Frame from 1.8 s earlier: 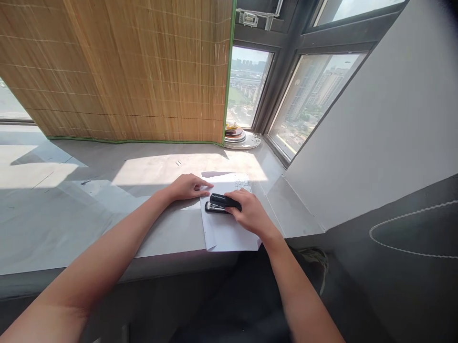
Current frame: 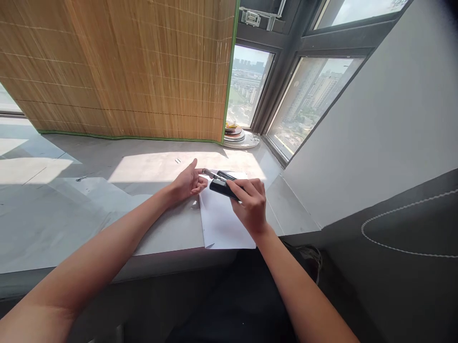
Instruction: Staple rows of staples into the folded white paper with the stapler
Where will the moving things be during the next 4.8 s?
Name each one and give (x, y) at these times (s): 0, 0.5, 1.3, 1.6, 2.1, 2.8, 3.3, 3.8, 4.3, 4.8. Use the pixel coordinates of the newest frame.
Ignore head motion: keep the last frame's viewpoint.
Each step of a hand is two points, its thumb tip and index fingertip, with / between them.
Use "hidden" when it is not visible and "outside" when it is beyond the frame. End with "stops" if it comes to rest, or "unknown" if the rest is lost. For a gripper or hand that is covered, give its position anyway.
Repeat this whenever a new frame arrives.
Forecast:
black stapler with orange button: (227, 186) (230, 185) (225, 207) (225, 207) (225, 207) (225, 207) (225, 199) (234, 198) (236, 197) (238, 203)
small strip of staples: (178, 161) (178, 161) (178, 161) (178, 161) (178, 162) (201, 167) (215, 178) (215, 193) hidden hidden
small strip of staples: hidden hidden (209, 176) (207, 171) (252, 170) stops
left hand: (201, 158)/(209, 178) (206, 171)/(209, 175) (210, 174)/(206, 182) (210, 172)/(209, 181) (177, 169)/(182, 166) (200, 164)/(202, 164) (213, 179)/(214, 178) (215, 196)/(218, 195) (217, 198)/(221, 194) (224, 204)/(225, 194)
right hand: (233, 191)/(223, 185) (235, 191)/(227, 184) (214, 180)/(208, 180) (215, 177)/(207, 180) (254, 171)/(252, 171) (253, 169)/(251, 170) (225, 204)/(224, 195) (235, 201)/(231, 191) (235, 201)/(232, 190) (235, 206)/(231, 196)

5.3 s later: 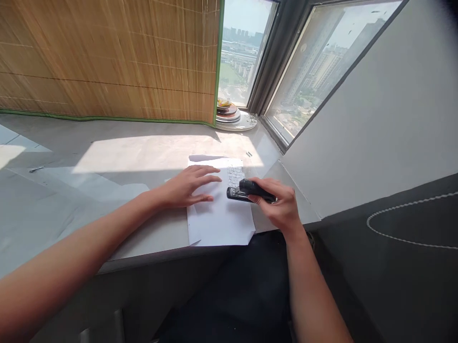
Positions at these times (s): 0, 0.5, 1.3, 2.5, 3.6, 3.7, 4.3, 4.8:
black stapler with orange button: (250, 192) (264, 190) (251, 188) (249, 190) (254, 185) (256, 184) (253, 175) (212, 182)
left hand: (215, 199)/(221, 184) (217, 208)/(220, 190) (221, 218)/(239, 203) (221, 217)/(238, 202) (220, 217)/(237, 202) (220, 217)/(237, 202) (212, 180)/(216, 177) (174, 147)/(165, 160)
right hand: (251, 193)/(247, 182) (260, 192)/(255, 181) (254, 191)/(241, 179) (252, 192)/(238, 181) (260, 187)/(253, 169) (259, 185)/(258, 167) (244, 178)/(251, 180) (217, 192)/(220, 189)

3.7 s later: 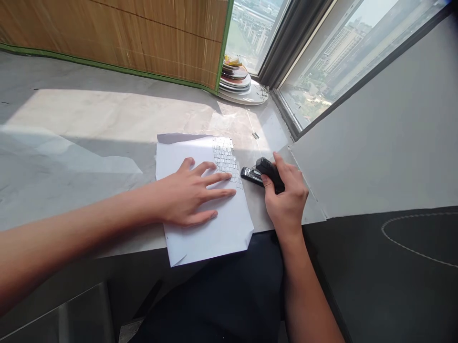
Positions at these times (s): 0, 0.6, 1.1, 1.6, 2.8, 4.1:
black stapler with orange button: (263, 174) (262, 163) (208, 166) (253, 179) (253, 179) (192, 168)
folded white paper: (203, 198) (203, 198) (225, 191) (262, 193) (150, 196) (201, 197)
left hand: (215, 212)/(238, 194) (209, 165)/(215, 161) (158, 111)/(144, 129) (156, 110)/(136, 127) outside/(9, 88) (156, 163)/(171, 164)
right hand: (268, 176)/(271, 154) (253, 167)/(260, 169) (215, 181)/(218, 177) (263, 148)/(263, 139) (143, 159)/(135, 146) (211, 181)/(206, 166)

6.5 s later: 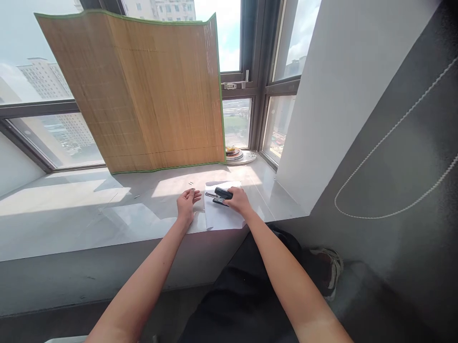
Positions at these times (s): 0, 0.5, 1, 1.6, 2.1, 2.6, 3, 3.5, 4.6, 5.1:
black stapler with orange button: (223, 196) (218, 200) (223, 201) (223, 201) (223, 201) (222, 201) (213, 200) (215, 199) (229, 200) (259, 192)
small strip of staples: (193, 191) (208, 196) (248, 185) hidden hidden (241, 175) stops
left hand: (194, 189)/(196, 190) (211, 197)/(211, 201) (190, 187)/(190, 183) (192, 189)/(192, 188) (202, 195)/(202, 191) (205, 196)/(206, 195) (204, 197)/(208, 199) (206, 198)/(208, 199) (215, 202)/(216, 201) (230, 199)/(232, 191)
right hand: (223, 200)/(226, 199) (210, 198)/(208, 196) (248, 185)/(248, 187) (252, 185)/(248, 184) (230, 183)/(226, 184) (222, 207)/(224, 195) (218, 204)/(216, 200) (219, 202)/(217, 196) (231, 202)/(226, 196) (257, 194)/(256, 186)

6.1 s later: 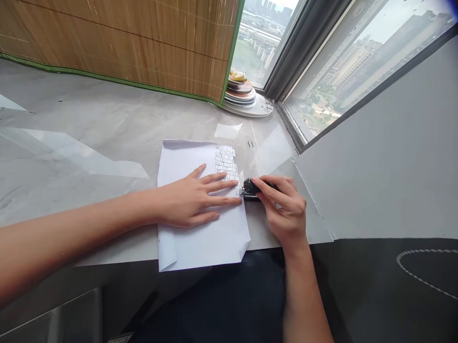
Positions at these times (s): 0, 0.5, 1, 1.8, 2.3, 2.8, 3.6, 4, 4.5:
black stapler with orange button: (257, 190) (255, 191) (255, 189) (254, 190) (253, 189) (258, 184) (191, 167) (233, 174) (243, 184)
folded white paper: (202, 205) (202, 205) (202, 205) (202, 205) (202, 205) (202, 205) (202, 205) (246, 207) (249, 205)
left hand: (209, 205)/(214, 193) (216, 215)/(226, 199) (218, 215)/(242, 204) (218, 215)/(242, 204) (219, 216)/(241, 204) (218, 215)/(242, 204) (147, 92)/(141, 131) (146, 94)/(135, 127) (138, 90)/(123, 122)
right hand: (263, 191)/(252, 178) (260, 191)/(248, 179) (261, 190)/(249, 179) (260, 191)/(245, 181) (257, 192)/(240, 182) (271, 186)/(259, 170) (197, 179)/(203, 177) (235, 189)/(241, 189) (242, 155)/(241, 144)

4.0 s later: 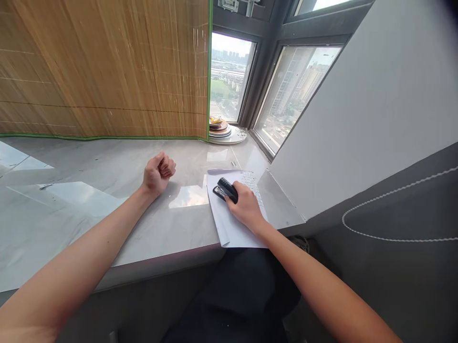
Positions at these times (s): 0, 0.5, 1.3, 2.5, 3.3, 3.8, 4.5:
black stapler with orange button: (225, 191) (235, 196) (235, 196) (152, 197) (195, 190) (195, 199) (197, 202)
folded white paper: (236, 210) (242, 211) (158, 217) (200, 212) stops
left hand: (166, 153)/(158, 171) (160, 151)/(150, 169) (99, 191)/(105, 185) (99, 211)/(98, 200) (175, 220)/(177, 212) (175, 220)/(175, 205) (175, 220)/(174, 206)
right hand: (227, 199)/(231, 198) (229, 175)/(227, 168) (154, 169)/(157, 159) (158, 211)/(162, 207) (204, 196)/(200, 190) (204, 204)/(198, 194) (221, 189)/(222, 194)

